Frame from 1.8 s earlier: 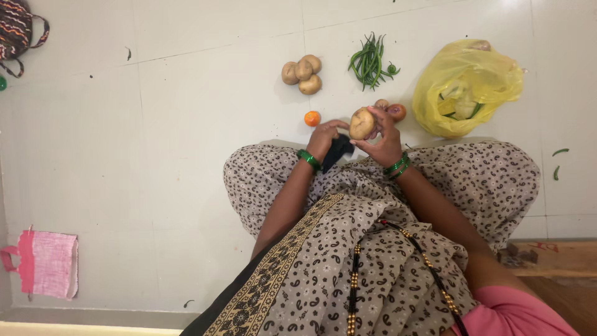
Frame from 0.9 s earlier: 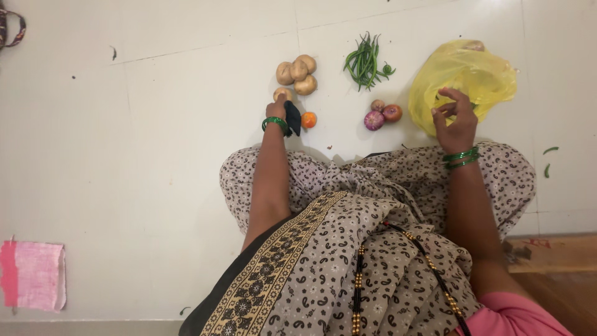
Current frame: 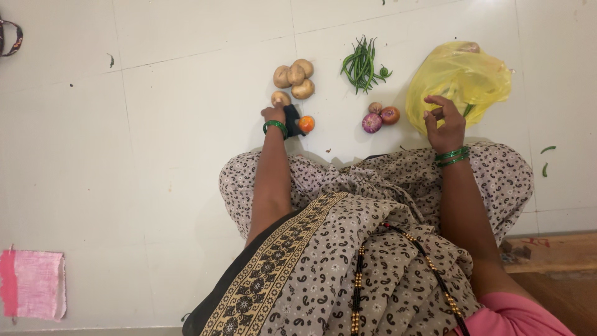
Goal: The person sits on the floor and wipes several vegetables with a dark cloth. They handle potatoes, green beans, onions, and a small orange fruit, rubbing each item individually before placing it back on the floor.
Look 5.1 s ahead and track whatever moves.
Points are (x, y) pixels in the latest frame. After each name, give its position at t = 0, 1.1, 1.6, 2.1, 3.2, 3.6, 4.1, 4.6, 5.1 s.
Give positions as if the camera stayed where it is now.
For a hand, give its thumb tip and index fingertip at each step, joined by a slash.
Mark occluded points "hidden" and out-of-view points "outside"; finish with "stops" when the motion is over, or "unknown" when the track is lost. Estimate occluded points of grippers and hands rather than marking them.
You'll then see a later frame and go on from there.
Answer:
oval brown potato: (281, 99) (292, 84) stops
dark cloth: (292, 120) (303, 126) (389, 133) (465, 118) hidden hidden hidden hidden (482, 115)
yellow plastic bag: (458, 84) (458, 84) (458, 84) (458, 84) (491, 75) (490, 76) (495, 72) (486, 65) (480, 63)
left hand: (279, 95)/(265, 111) (299, 99)/(299, 107) (399, 127)/(394, 108) outside (491, 279)/(499, 225) (497, 294)/(511, 237) outside/(569, 276) (346, 83)/(340, 77) (351, 112)/(346, 107)
right hand: (427, 112)/(431, 98) (407, 119)/(408, 104) (391, 132)/(386, 120) (475, 101)/(483, 98) (457, 106)/(471, 87) (448, 110)/(456, 95) (443, 104)/(446, 98) (452, 97)/(452, 95) (452, 89)/(463, 86)

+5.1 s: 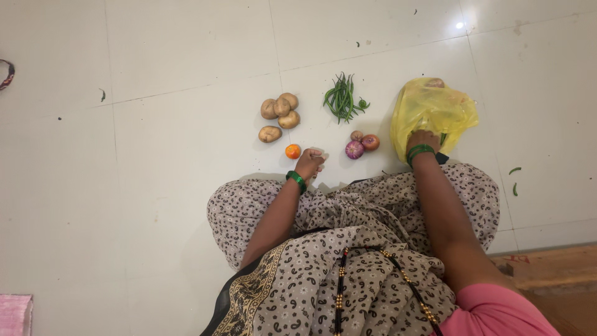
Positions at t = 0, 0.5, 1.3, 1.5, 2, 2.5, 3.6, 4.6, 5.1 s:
dark cloth: (441, 158) (445, 158) (437, 159) (437, 171) (491, 120) (377, 158) (371, 160) (358, 171) (341, 164)
yellow plastic bag: (432, 115) (432, 116) (432, 119) (430, 120) (420, 119) stops
pair of long green chilies: hidden (425, 124) (449, 120) (457, 115) (485, 100) (364, 127) (330, 141) (326, 144) (338, 157)
left hand: (324, 159)/(320, 154) (324, 159)/(319, 155) (326, 160)/(321, 156) (325, 160)/(321, 157) (326, 159)/(321, 156) (333, 154)/(333, 139) (331, 131)/(338, 129) (329, 152)/(332, 160) (338, 163)/(339, 161)
right hand: (412, 136)/(423, 132) (421, 133)/(435, 131) (445, 130)/(453, 121) (444, 139)/(443, 133) (492, 120)/(493, 108) (362, 139)/(374, 124) (375, 135)/(378, 131) (387, 152)/(356, 154) (340, 170)/(341, 148)

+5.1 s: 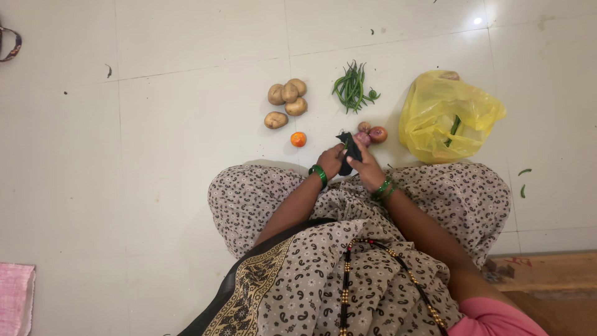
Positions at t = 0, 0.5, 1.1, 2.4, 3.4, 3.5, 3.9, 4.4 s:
dark cloth: (349, 152) (354, 153) (352, 152) (341, 126) (338, 126) (338, 125) (334, 131) (332, 133)
pair of long green chilies: (346, 146) (353, 144) (355, 143) (346, 118) (345, 115) (344, 115) (339, 119) (337, 122)
left hand: (346, 151)/(346, 150) (347, 155)/(349, 152) (347, 151)/(348, 149) (333, 136)/(334, 137) (331, 136)/(334, 129) (331, 135)/(333, 130) (328, 136)/(329, 136) (327, 137)/(327, 141)
right hand: (347, 158)/(350, 136) (352, 147)/(355, 139) (351, 147)/(357, 137) (341, 122)/(343, 113) (340, 118)/(341, 115) (341, 118)/(341, 116) (335, 125)/(338, 117) (332, 129)/(333, 122)

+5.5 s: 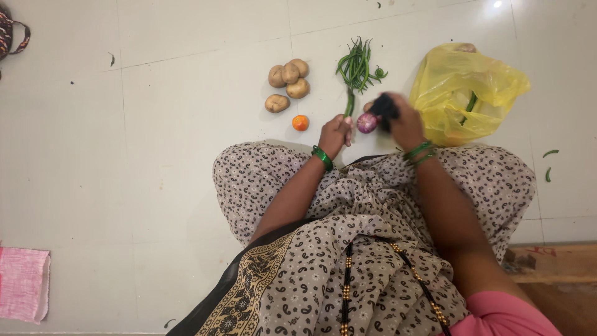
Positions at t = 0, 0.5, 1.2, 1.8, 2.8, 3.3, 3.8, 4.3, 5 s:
dark cloth: (384, 111) (534, 90) (526, 91) (537, 100) hidden hidden hidden hidden hidden
pair of long green chilies: (350, 103) (355, 93) (359, 61) hidden hidden hidden hidden hidden hidden
left hand: (349, 119)/(352, 129) (355, 100)/(359, 109) (363, 62)/(361, 72) (357, 124)/(351, 126) (359, 148)/(349, 138) stops
right hand: (387, 112)/(385, 97) (555, 85)/(559, 77) (545, 84)/(547, 75) (548, 96)/(571, 85) (439, 97)/(460, 84) (433, 103)/(460, 89) (428, 105)/(457, 89) (438, 114)/(451, 109) (441, 117)/(452, 114)

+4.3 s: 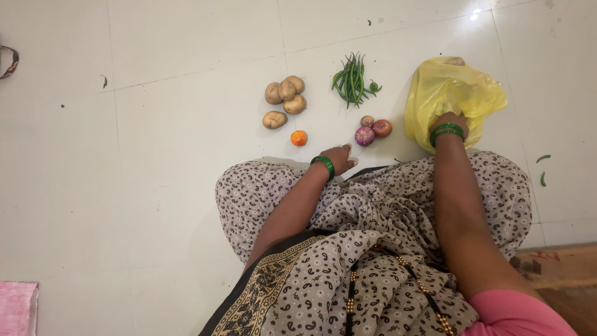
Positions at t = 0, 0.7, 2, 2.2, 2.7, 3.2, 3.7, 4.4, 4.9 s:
dark cloth: hidden hidden (415, 145) (386, 145) (391, 132) (354, 145) (379, 133) (354, 140) (359, 142)
pair of short curved green chilies: hidden hidden (412, 115) (373, 123) (350, 136) (347, 135) (348, 132) hidden hidden
left hand: (355, 163)/(348, 151) (354, 163)/(345, 153) (358, 136)/(355, 120) (359, 139)/(357, 119) (342, 136)/(341, 135) (340, 130)/(343, 133) (343, 135)/(345, 133) (348, 139)/(348, 134) (346, 138)/(344, 137)
right hand: (431, 126)/(444, 121) (436, 130)/(445, 127) (416, 117)/(414, 115) (379, 125)/(378, 123) (393, 119)/(401, 113) (353, 145)/(352, 139) (384, 119)/(394, 115) (355, 146)/(353, 129) (356, 143)/(360, 132)

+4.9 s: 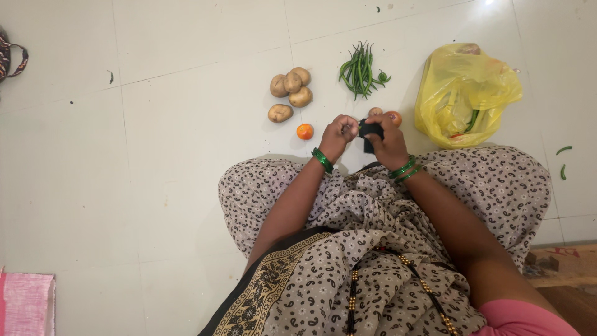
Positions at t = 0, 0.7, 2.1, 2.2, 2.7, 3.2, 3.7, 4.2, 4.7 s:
dark cloth: (371, 134) (369, 127) (373, 130) (372, 131) (370, 127) (389, 117) (363, 133) (370, 141) (379, 142)
pair of short curved green chilies: hidden hidden hidden (367, 127) (361, 124) (355, 122) (352, 130) (353, 122) (354, 114)
left hand: (357, 130)/(355, 129) (359, 127)/(356, 128) (360, 134)/(358, 127) (360, 133)/(358, 129) (365, 137)/(361, 126) (356, 123)/(356, 119) (354, 130)/(355, 126) (358, 133)/(357, 126) (348, 119)/(342, 118)
right hand: (368, 135)/(372, 124) (366, 129)/(367, 121) (369, 133)/(374, 119) (370, 129)/(380, 116) (371, 133)/(373, 120) (387, 114)/(399, 104) (362, 143)/(360, 122) (364, 143)/(368, 127) (376, 135)/(376, 121)

